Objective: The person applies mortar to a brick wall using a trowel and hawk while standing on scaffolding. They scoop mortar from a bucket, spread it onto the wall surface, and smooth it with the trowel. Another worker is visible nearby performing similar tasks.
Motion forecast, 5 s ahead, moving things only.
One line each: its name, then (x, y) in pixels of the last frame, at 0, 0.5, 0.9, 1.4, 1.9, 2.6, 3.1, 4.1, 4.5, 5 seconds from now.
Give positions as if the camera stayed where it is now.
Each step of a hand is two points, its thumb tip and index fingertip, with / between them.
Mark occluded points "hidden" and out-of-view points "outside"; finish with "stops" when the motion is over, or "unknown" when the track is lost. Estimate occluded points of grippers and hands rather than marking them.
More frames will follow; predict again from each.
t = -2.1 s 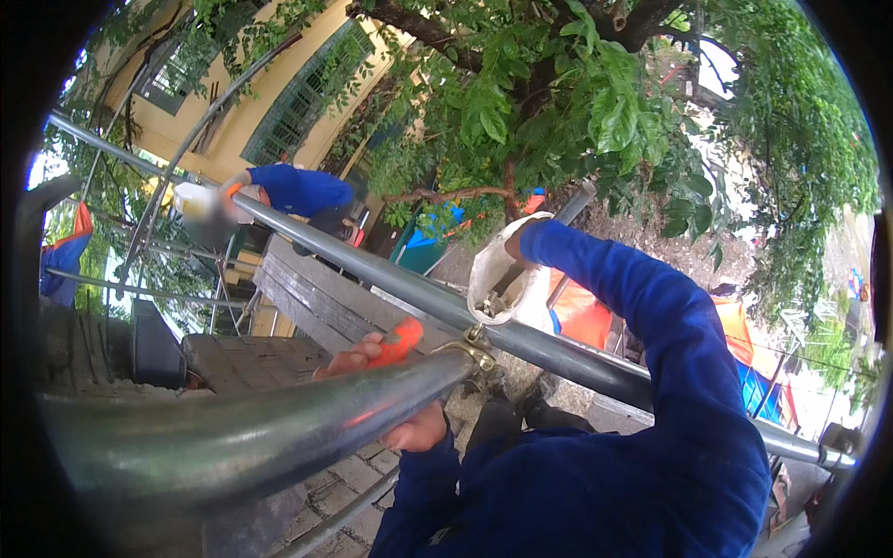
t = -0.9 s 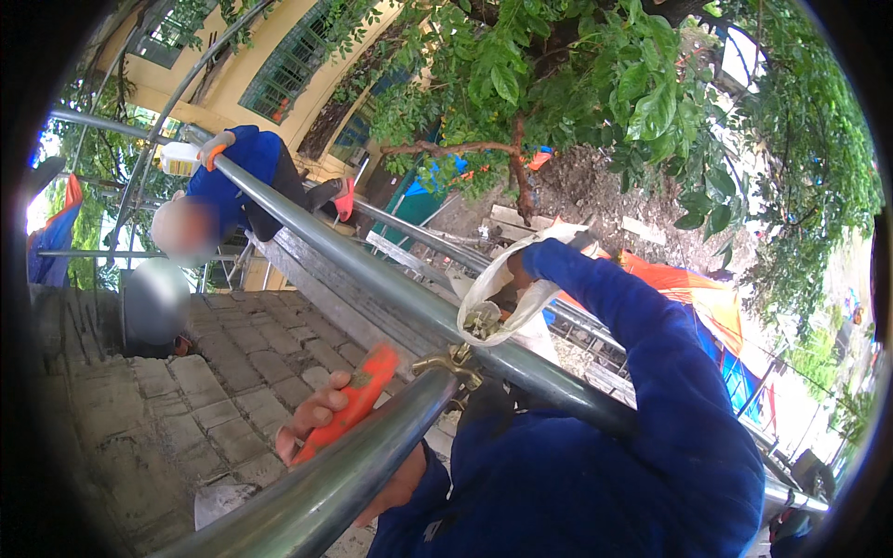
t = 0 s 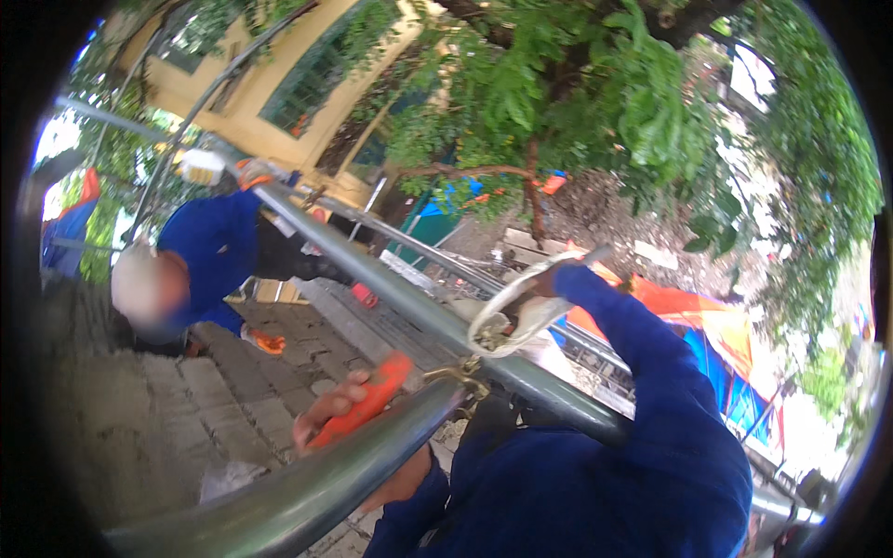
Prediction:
pointed trowel with orange handle: (315, 439) (263, 444) (266, 431) (303, 314) (482, 205) (594, 236) (574, 233) (581, 241) stops
left hand: (362, 513)/(305, 418) (362, 455)/(314, 384) (376, 450)/(348, 388) (316, 323)/(343, 297) (481, 261)/(491, 234) (577, 255)/(587, 255) (556, 235)/(573, 240) (561, 243)/(579, 248) stops
right hand: (536, 290)/(534, 279) (520, 353)/(517, 332) (574, 431)/(568, 388) (586, 425)/(617, 399) (627, 396)/(640, 406) (643, 379)/(654, 381) (646, 383)/(652, 388) stops

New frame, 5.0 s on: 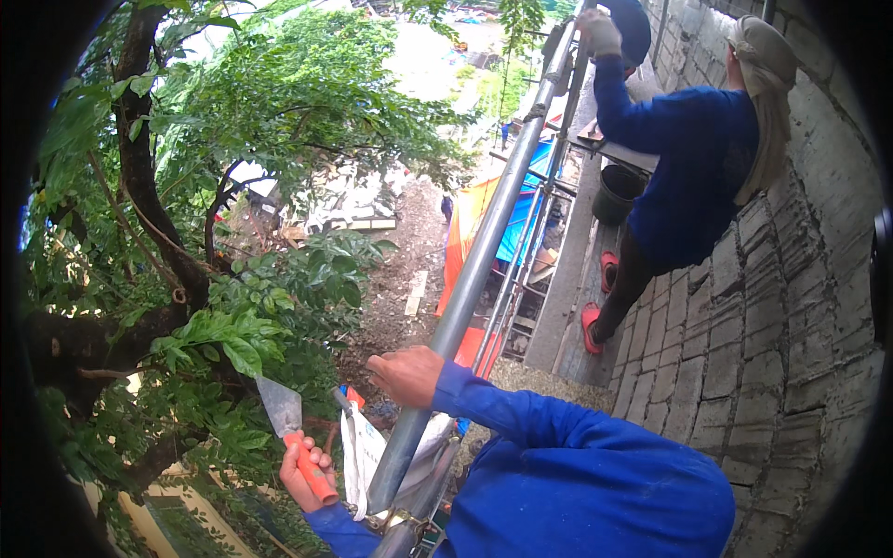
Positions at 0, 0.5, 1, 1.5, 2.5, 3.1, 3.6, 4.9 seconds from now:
pointed trowel with orange handle: (292, 432) (294, 432) (245, 404) (261, 396) (252, 402) stops
left hand: (292, 444)/(298, 433) (292, 444)/(299, 433) (241, 418)/(252, 404) (264, 407)/(269, 402) (257, 414)/(260, 404) stops
right hand: (379, 382)/(387, 372) (377, 381)/(387, 373) (379, 382)/(385, 373) (284, 394)/(281, 383) (323, 420)/(320, 416) (330, 425)/(329, 421) stops

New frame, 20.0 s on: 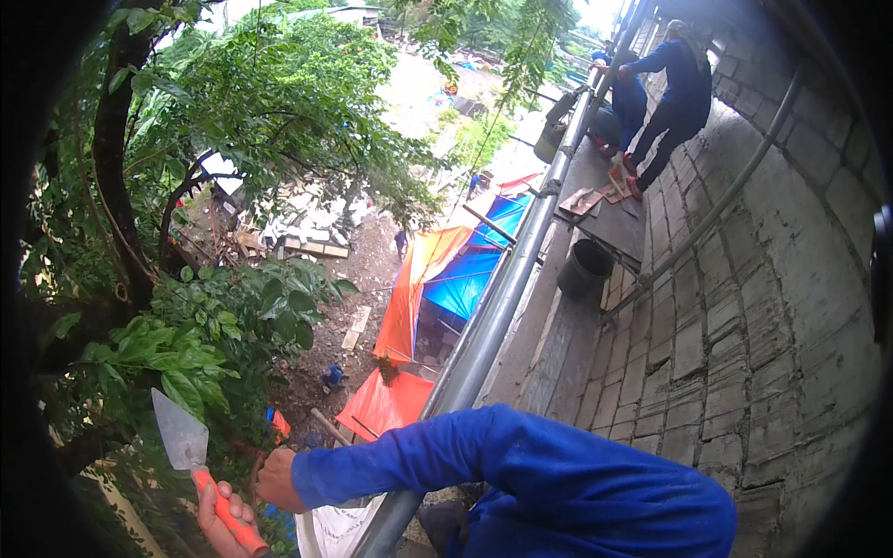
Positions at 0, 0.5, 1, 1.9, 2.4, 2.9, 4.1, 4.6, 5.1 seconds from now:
right hand: (287, 496)/(288, 489) (286, 494)/(287, 489) (290, 499)/(289, 494) (286, 503)/(286, 497) (289, 497)/(287, 491) (291, 500)/(289, 494) (295, 514)/(291, 508) (289, 500)/(286, 493) (290, 499)/(290, 493)

